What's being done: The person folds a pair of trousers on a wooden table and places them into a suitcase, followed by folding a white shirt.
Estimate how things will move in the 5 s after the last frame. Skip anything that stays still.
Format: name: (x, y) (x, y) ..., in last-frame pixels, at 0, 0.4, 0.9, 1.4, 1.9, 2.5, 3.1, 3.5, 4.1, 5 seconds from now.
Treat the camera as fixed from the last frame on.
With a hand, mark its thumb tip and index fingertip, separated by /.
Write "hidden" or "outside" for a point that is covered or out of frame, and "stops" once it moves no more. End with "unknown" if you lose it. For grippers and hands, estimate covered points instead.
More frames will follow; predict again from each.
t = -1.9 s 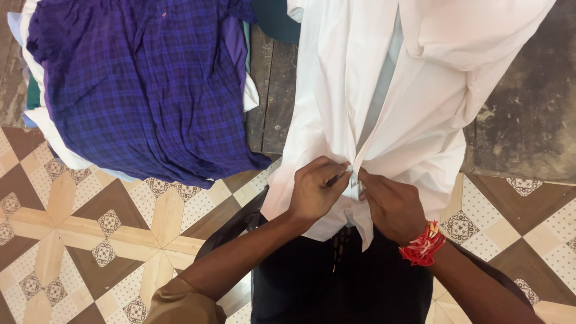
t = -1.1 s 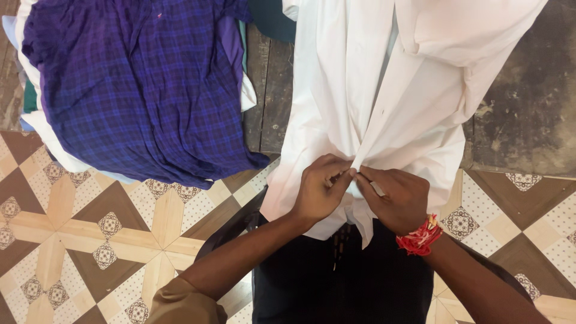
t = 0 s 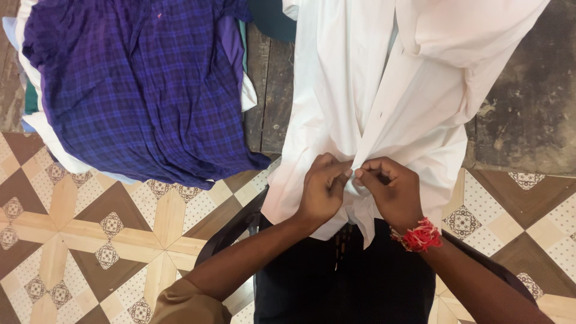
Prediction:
left hand: (348, 174)/(358, 163) (350, 172)/(350, 164) (352, 173)/(356, 168) (354, 172)/(355, 167) (356, 167)/(357, 166) (354, 168)/(358, 168) (361, 177)/(359, 172) (366, 203)/(366, 194) (353, 175)/(355, 170) (357, 176)/(349, 146)
right hand: (359, 173)/(358, 170) (357, 174)/(360, 170) (359, 176)/(361, 173) (358, 175)/(366, 171) (355, 181)/(360, 170) (357, 177)/(358, 172) (367, 170)/(371, 163) (368, 169)/(379, 157) (356, 191)/(360, 188) (368, 174)/(364, 162)

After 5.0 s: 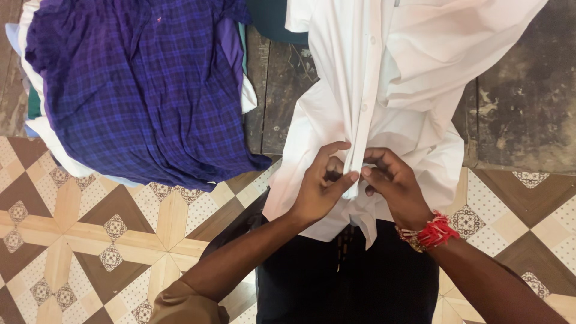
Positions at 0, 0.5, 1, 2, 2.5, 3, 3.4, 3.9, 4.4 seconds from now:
left hand: (355, 175)/(347, 144) (359, 178)/(356, 160) (336, 166)/(332, 158) (350, 173)/(349, 164) (347, 174)/(345, 157) (351, 178)/(351, 171) (353, 177)/(355, 166) (357, 174)/(355, 167) (353, 172)/(353, 169)
right hand: (366, 172)/(362, 160) (363, 174)/(363, 166) (366, 172)/(366, 173) (366, 179)/(360, 164) (357, 192)/(353, 163) (359, 174)/(361, 168) (361, 174)/(363, 168) (359, 179)/(364, 164) (359, 179)/(362, 163)

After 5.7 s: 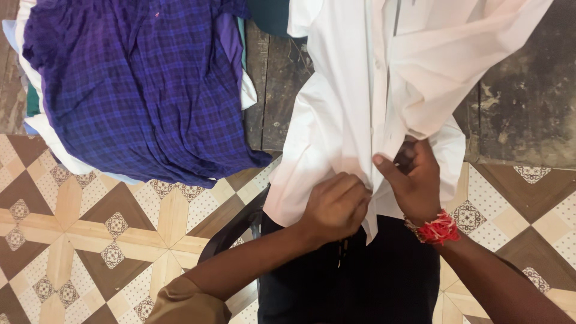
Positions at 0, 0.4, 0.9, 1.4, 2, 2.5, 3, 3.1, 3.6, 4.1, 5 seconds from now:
white button-up shirt: (380, 110) (381, 110) (381, 110) (377, 110) (376, 116) (385, 116) (383, 119) (382, 120) (381, 120) (382, 122) (385, 125)
left hand: (365, 198)/(364, 198) (350, 168)/(351, 157) (338, 164)/(338, 164) (352, 176)/(331, 143) (346, 187)/(347, 165) (360, 187)/(355, 181) (359, 189)/(356, 186) (360, 187)/(357, 189) (365, 195)/(363, 194) (364, 195)/(360, 193) (368, 197)/(362, 192)
right hand: (377, 158)/(392, 141) (362, 188)/(356, 175) (369, 172)/(404, 136) (376, 179)/(381, 167) (401, 184)/(403, 179) (377, 198)/(391, 193) (386, 195)/(386, 183) (381, 199)/(383, 188) (379, 199)/(383, 188) (384, 197)/(380, 187) (372, 208)/(379, 194)

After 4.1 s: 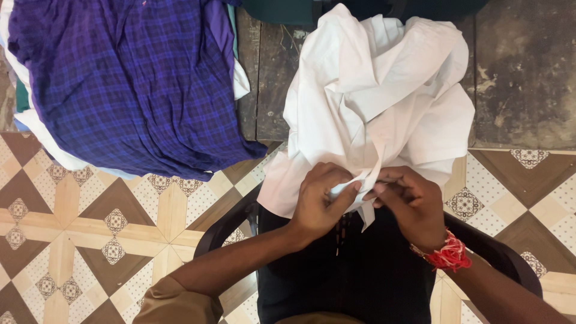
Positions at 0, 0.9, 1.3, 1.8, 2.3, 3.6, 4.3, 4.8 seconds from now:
right hand: (378, 187)/(375, 177) (367, 199)/(374, 184) (365, 196)/(374, 183) (362, 196)/(372, 179) (364, 198)/(368, 179) (370, 191)/(365, 183) stops

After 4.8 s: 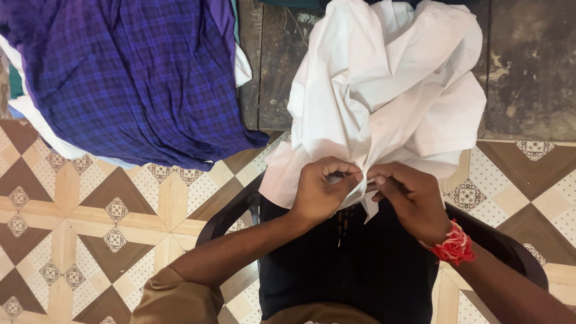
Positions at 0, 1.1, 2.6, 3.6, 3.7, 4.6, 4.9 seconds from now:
left hand: (359, 177)/(357, 174) (357, 181)/(357, 176) (368, 189)/(361, 177) (359, 170)/(357, 147) (363, 174)/(362, 150) (362, 172)/(364, 167) (362, 171)/(361, 165)
right hand: (377, 180)/(370, 173) (366, 189)/(373, 179) (385, 174)/(396, 159) (390, 187)/(390, 161) (394, 186)/(390, 168) (383, 175)/(378, 167) (378, 178)/(374, 167)

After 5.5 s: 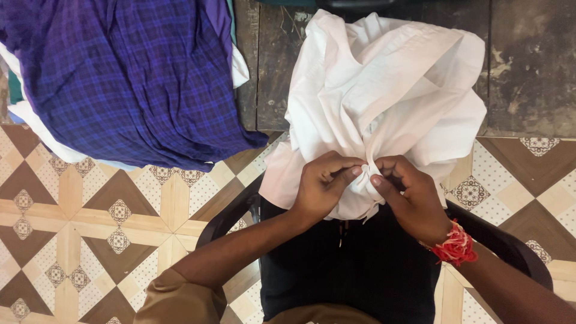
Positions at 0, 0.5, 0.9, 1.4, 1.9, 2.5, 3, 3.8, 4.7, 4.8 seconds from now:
left hand: (358, 170)/(364, 165) (357, 173)/(362, 168) (357, 170)/(361, 162) (357, 171)/(361, 161) (359, 180)/(363, 170) (357, 179)/(359, 176) (359, 183)/(358, 180) (361, 181)/(341, 183) (365, 86)/(359, 89) (342, 46)/(346, 43)
right hand: (374, 181)/(372, 170) (369, 183)/(374, 168) (369, 182)/(369, 168) (376, 180)/(369, 170) (372, 185)/(372, 177) (363, 187)/(374, 175) (369, 186)/(373, 179) (379, 178)/(380, 157) (357, 143)/(385, 131) (365, 134)/(384, 132)

